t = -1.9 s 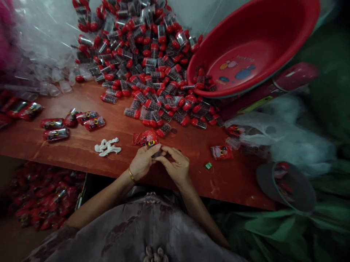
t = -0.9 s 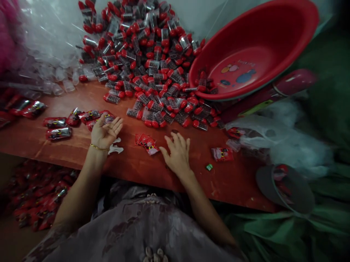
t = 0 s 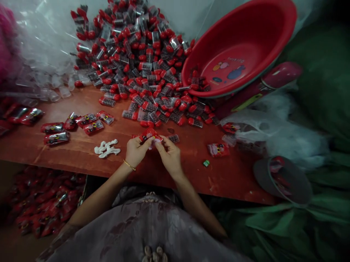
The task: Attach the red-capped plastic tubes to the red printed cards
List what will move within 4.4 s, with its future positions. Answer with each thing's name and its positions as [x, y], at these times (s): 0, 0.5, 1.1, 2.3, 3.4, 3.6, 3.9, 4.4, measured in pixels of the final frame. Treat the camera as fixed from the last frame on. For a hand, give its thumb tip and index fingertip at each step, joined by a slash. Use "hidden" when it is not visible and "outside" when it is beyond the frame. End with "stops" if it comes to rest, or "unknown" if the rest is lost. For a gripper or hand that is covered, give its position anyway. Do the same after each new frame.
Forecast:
red printed packet: [154, 138] [167, 134] [173, 140] [153, 142] [155, 141] [155, 142] [158, 145] [159, 145]
red-capped plastic tube: [173, 138] hidden hidden [172, 138] [172, 140] [176, 156] [172, 161] [170, 160]
left hand: [153, 139]/[153, 140] [151, 132]/[146, 132] [155, 136]/[152, 134] [152, 140]/[152, 143] [154, 140]/[150, 144] [155, 140]/[151, 144] [160, 142]/[157, 147] [165, 146]/[162, 149]
right hand: [157, 143]/[157, 136] [173, 137]/[170, 144] [178, 145]/[174, 152] [172, 142]/[173, 135] [176, 145]/[174, 140] [182, 156]/[177, 154] [178, 164]/[173, 162] [178, 160]/[172, 160]

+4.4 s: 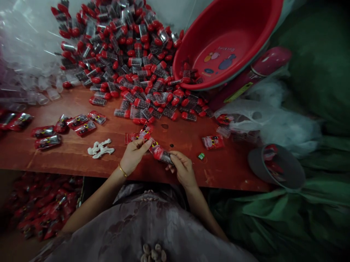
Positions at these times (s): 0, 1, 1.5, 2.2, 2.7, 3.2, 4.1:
red printed packet: [150, 141] [148, 138] [145, 137] [104, 121] [85, 119] stops
red-capped plastic tube: [163, 156] [156, 146] [154, 143] hidden hidden hidden hidden
red printed packet: hidden hidden [147, 129] [147, 129] [143, 133] [147, 126] [151, 139]
left hand: [156, 142]/[154, 146] [161, 143]/[161, 146] [156, 139]/[159, 146] [108, 118]/[116, 121] [139, 131]/[136, 127] [146, 129]/[147, 131] [153, 135]/[149, 137]
right hand: [171, 155]/[166, 155] [162, 148]/[157, 147] [157, 147]/[155, 149] [161, 120]/[163, 115] [151, 133]/[155, 126] [153, 130]/[154, 127] [158, 137]/[154, 140]

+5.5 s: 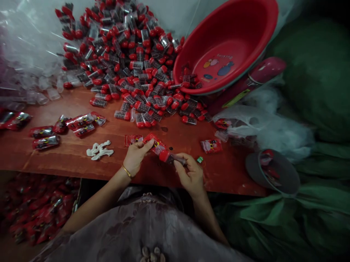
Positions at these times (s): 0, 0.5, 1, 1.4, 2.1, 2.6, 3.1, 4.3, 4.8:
red printed packet: [155, 145] [156, 142] [156, 141] [156, 141] [89, 119] stops
red-capped plastic tube: [171, 158] [167, 153] [165, 148] hidden hidden hidden hidden hidden hidden
red printed packet: [133, 140] [133, 140] [133, 140] [133, 140] [133, 140] [137, 142] [138, 143] [148, 144] [150, 143]
red-capped plastic tube: hidden hidden hidden hidden [171, 127] [166, 138] [166, 138] [162, 139] [174, 150]
left hand: [155, 140]/[154, 143] [163, 147]/[160, 148] [166, 149]/[165, 149] [164, 145]/[162, 151] [124, 132]/[125, 128] [136, 147]/[137, 138] [141, 142]/[138, 137] [147, 141]/[144, 141] [149, 141]/[145, 143]
right hand: [176, 162]/[175, 158] [171, 157]/[169, 154] [166, 150]/[164, 150] [161, 150]/[163, 150] [174, 132]/[173, 124] [141, 144]/[137, 140] [145, 144]/[141, 144] [158, 140]/[158, 138] [168, 153]/[182, 143]

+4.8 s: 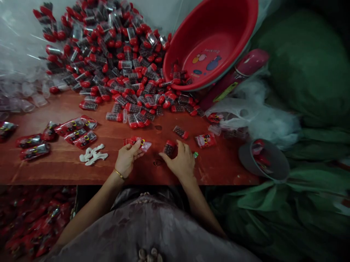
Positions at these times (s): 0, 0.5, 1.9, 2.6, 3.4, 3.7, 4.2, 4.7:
red printed packet: [142, 144] [145, 147] [151, 145] [152, 138] [154, 135] [147, 137] [149, 136] [152, 141]
red-capped plastic tube: [169, 148] [174, 143] [164, 155] [162, 149] [164, 147] [159, 149] [161, 150] hidden
left hand: [142, 142]/[139, 144] [146, 141]/[143, 147] [159, 153]/[155, 154] [160, 149]/[161, 150] [165, 144]/[164, 149] [160, 141]/[160, 146] [162, 145]/[166, 144] [164, 146]/[169, 143]
right hand: [163, 152]/[176, 141] [174, 149]/[177, 139] [159, 155]/[159, 154] [162, 152]/[160, 152] [163, 150]/[161, 151] [157, 154]/[156, 151] [159, 154]/[155, 155] [161, 152]/[156, 156]

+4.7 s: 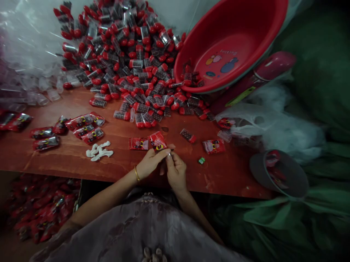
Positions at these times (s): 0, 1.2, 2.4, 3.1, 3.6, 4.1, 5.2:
red printed packet: [158, 142] [79, 109] stops
red printed packet: [139, 143] [139, 143] [156, 136] [162, 138] [161, 139] [162, 145] [166, 153]
red-capped plastic tube: [188, 135] [188, 135] [188, 135] [180, 142] [174, 146] [182, 158] [175, 163]
left hand: [170, 148]/[175, 146] [103, 119]/[111, 120] [155, 138]/[151, 144] [161, 136]/[157, 139] [160, 136]/[156, 139] [160, 141]/[158, 143] [164, 146]/[162, 153]
right hand: [166, 154]/[161, 157] [144, 143]/[144, 139] [160, 140]/[158, 139] [180, 134]/[178, 134] [180, 146]/[185, 148] [179, 160]/[175, 157] [172, 164]/[169, 166]

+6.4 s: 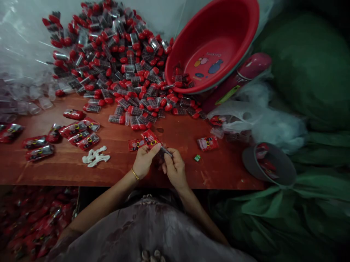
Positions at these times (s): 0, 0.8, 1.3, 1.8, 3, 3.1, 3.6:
red printed packet: [136, 145] [136, 145] [136, 145] [136, 145] [136, 145] [136, 145] [149, 147]
clear uncapped plastic tube: [127, 119] [127, 119] [127, 119] [127, 119] [126, 113] [113, 60] hidden
left hand: [161, 145]/[163, 149] [160, 146]/[162, 152] [153, 146]/[159, 152] unknown
right hand: [166, 153]/[164, 154] [161, 153]/[161, 154] [152, 153]/[157, 155] [140, 129]/[141, 119] [126, 99]/[125, 99] [128, 62]/[123, 63] [156, 136]/[155, 128]

